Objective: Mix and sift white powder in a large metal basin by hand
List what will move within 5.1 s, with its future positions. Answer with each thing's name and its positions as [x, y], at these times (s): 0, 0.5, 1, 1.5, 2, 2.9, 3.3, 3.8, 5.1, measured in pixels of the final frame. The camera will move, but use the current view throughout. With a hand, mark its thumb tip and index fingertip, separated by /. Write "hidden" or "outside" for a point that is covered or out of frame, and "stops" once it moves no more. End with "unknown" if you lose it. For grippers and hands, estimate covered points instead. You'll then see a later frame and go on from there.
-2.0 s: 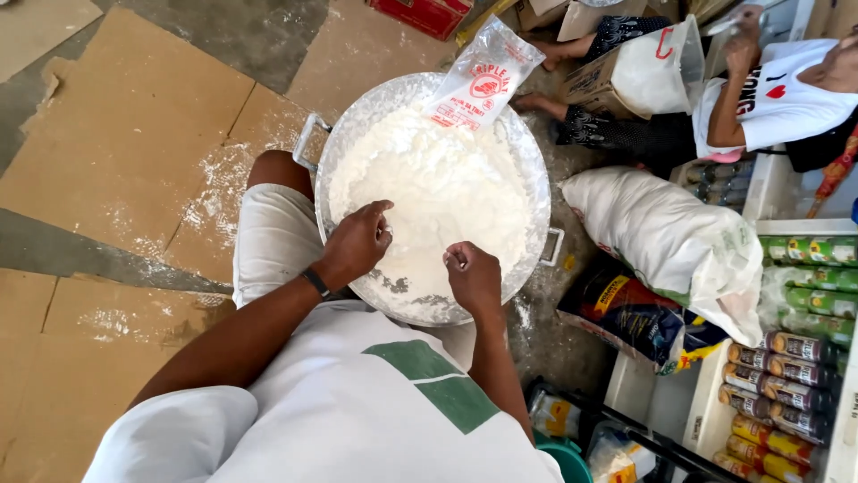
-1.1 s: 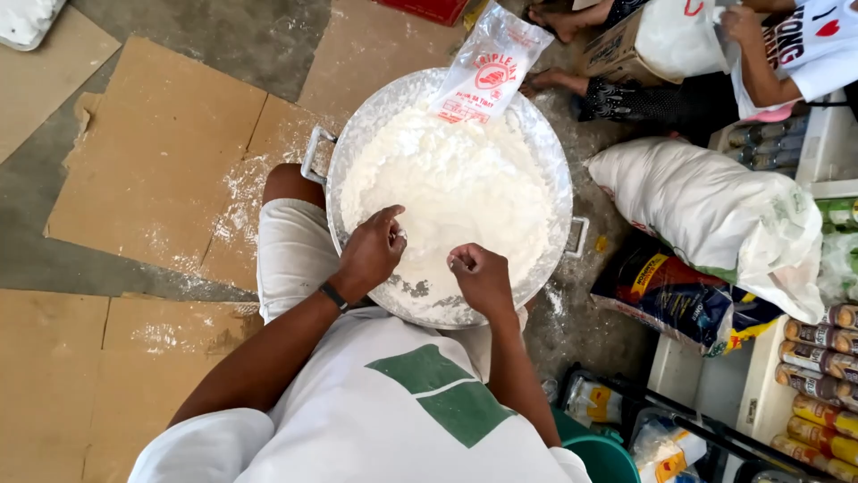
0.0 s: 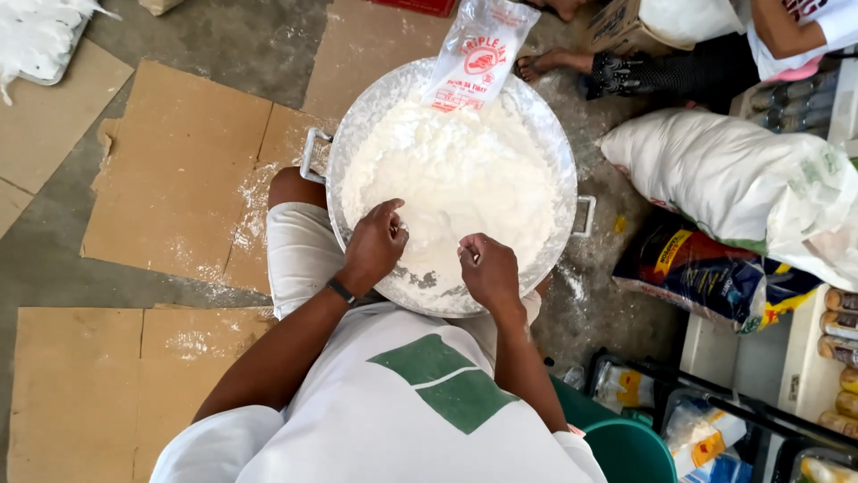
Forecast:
right hand: [464, 251]/[462, 250] [458, 211]/[455, 209] [467, 252]/[462, 249] [462, 267]/[459, 267] [462, 248]/[456, 247] [458, 242]/[455, 240] [450, 225]/[447, 227] [456, 238]/[451, 241] [477, 237]/[474, 241]

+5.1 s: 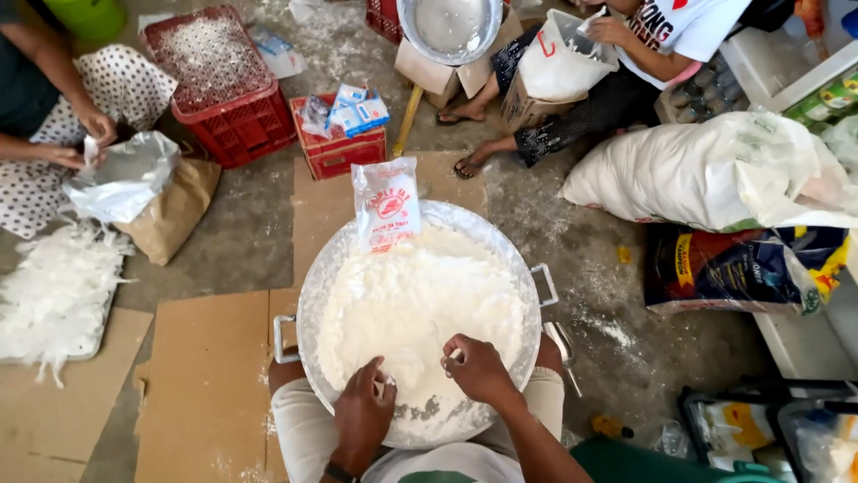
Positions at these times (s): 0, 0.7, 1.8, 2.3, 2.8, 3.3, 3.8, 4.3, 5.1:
small clear plastic bag: [416, 372] [411, 362] [412, 366] [408, 367] [405, 361] [397, 353] [401, 375] [399, 365] [401, 372]
right hand: [444, 358]/[446, 362] [444, 346]/[444, 348] [438, 349]/[434, 351] [430, 350]/[429, 353] [425, 334]/[424, 334] [410, 308]/[410, 307] [430, 380]/[431, 377] [409, 345]/[410, 348] [417, 371]/[419, 374]

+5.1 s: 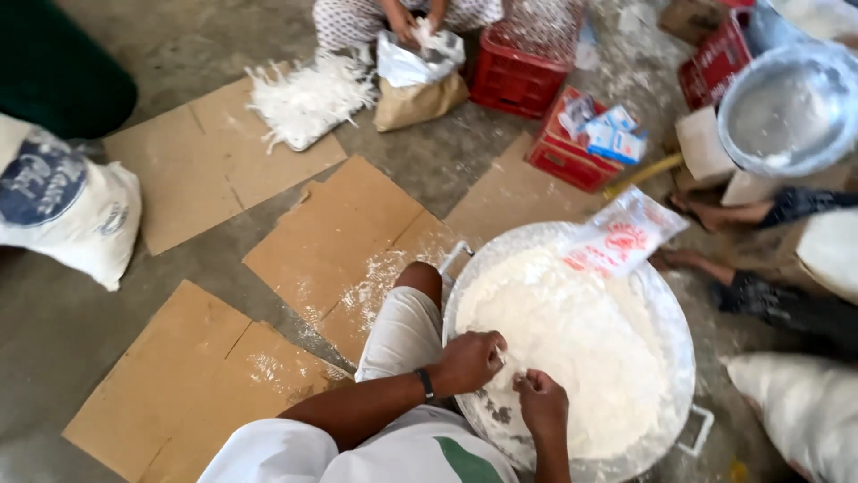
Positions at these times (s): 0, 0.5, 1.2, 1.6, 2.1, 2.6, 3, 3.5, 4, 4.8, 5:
small clear plastic bag: [511, 366] [525, 363] [532, 365] [531, 376] [529, 372] [520, 365] [517, 365] [519, 360] [509, 372] [526, 390] [527, 391]
left hand: [495, 358]/[503, 350] [502, 359]/[510, 346] [503, 367]/[505, 344] [503, 369]/[507, 349] [502, 368]/[505, 347] [496, 366]/[502, 345] [493, 367]/[504, 340] [494, 363]/[502, 340] [492, 351]/[503, 336] [508, 373]/[503, 338] [498, 378]/[503, 345]
right hand: [524, 379]/[518, 381] [547, 376]/[546, 374] [558, 380]/[560, 373] [556, 392]/[554, 393] [549, 388]/[551, 381] [549, 388]/[552, 381] [543, 367]/[538, 367] [553, 347]/[548, 344] [523, 403]/[524, 404] [543, 416]/[543, 414] [555, 416]/[555, 409]

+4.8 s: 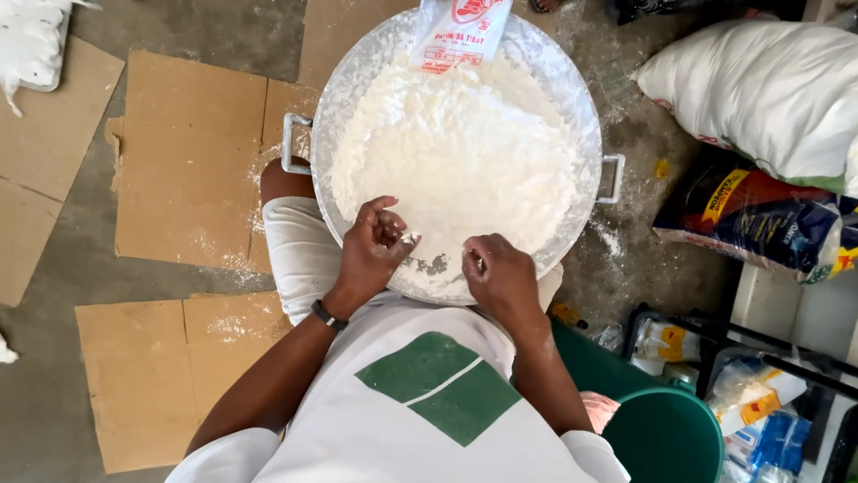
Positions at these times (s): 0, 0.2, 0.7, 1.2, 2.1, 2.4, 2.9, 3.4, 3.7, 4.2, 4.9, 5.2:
small clear plastic bag: [440, 241] [442, 241] [426, 230] [428, 235] [425, 233] [431, 227] [420, 222] [422, 236] [425, 239] [428, 240] [440, 245] [436, 230]
left hand: [415, 236]/[394, 203] [410, 244]/[398, 209] [409, 245]/[407, 223] [406, 241]/[403, 218] [400, 236]/[400, 213] [399, 238]/[397, 210] [399, 239]/[390, 197] [399, 241]/[386, 197] [401, 243]/[390, 201] [406, 243]/[399, 209] [408, 245]/[414, 229] [407, 248]/[413, 225]
right hand: [466, 257]/[465, 254] [477, 250]/[475, 242] [448, 221]/[447, 219] [453, 252]/[453, 244] [458, 251]/[455, 246] [465, 230]/[466, 228] [449, 222]/[445, 221] [448, 258]/[446, 254] [457, 258]/[457, 254] [457, 262]/[458, 257] [477, 261]/[474, 256] [465, 218]/[461, 218]

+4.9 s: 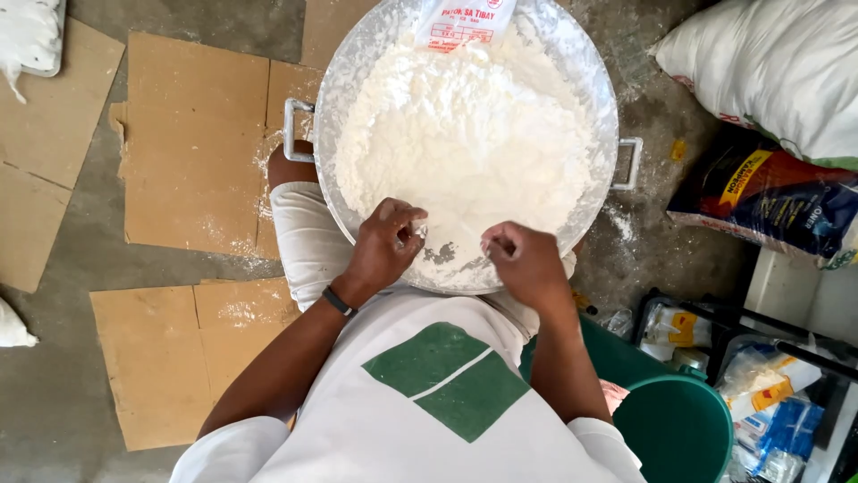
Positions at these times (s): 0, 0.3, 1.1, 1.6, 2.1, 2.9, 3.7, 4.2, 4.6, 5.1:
small clear plastic bag: [450, 232] [447, 216] [452, 218] [433, 213] [445, 210] [447, 216] [441, 212] stops
left hand: [417, 232]/[424, 215] [416, 234]/[422, 211] [414, 232]/[417, 205] stops
right hand: [488, 249]/[485, 244] [476, 204]/[472, 204] [495, 222]/[491, 221] [453, 200]/[448, 197] [480, 206]/[477, 204] [489, 219]/[485, 217] [475, 214]/[469, 212] [456, 180]/[453, 181] [466, 201]/[460, 199] [459, 193]/[457, 193]

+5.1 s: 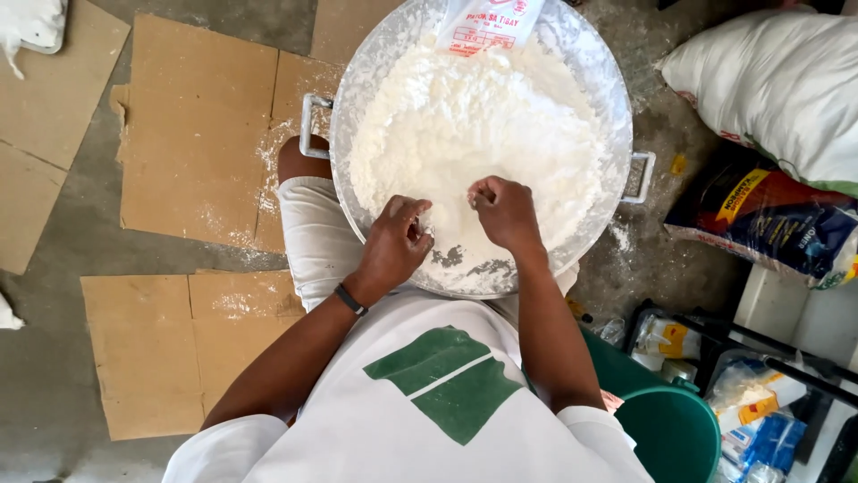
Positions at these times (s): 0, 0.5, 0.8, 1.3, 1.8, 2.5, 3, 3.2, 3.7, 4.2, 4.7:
right hand: [472, 198]/[470, 198] [483, 217]/[477, 214] [501, 218]/[498, 216] [477, 209]/[474, 206] [490, 213]/[487, 212] [502, 218]/[497, 217] [473, 207]/[471, 204] [503, 230]/[499, 227] [468, 192]/[464, 190] [503, 216]/[499, 214] [479, 215]/[477, 211]

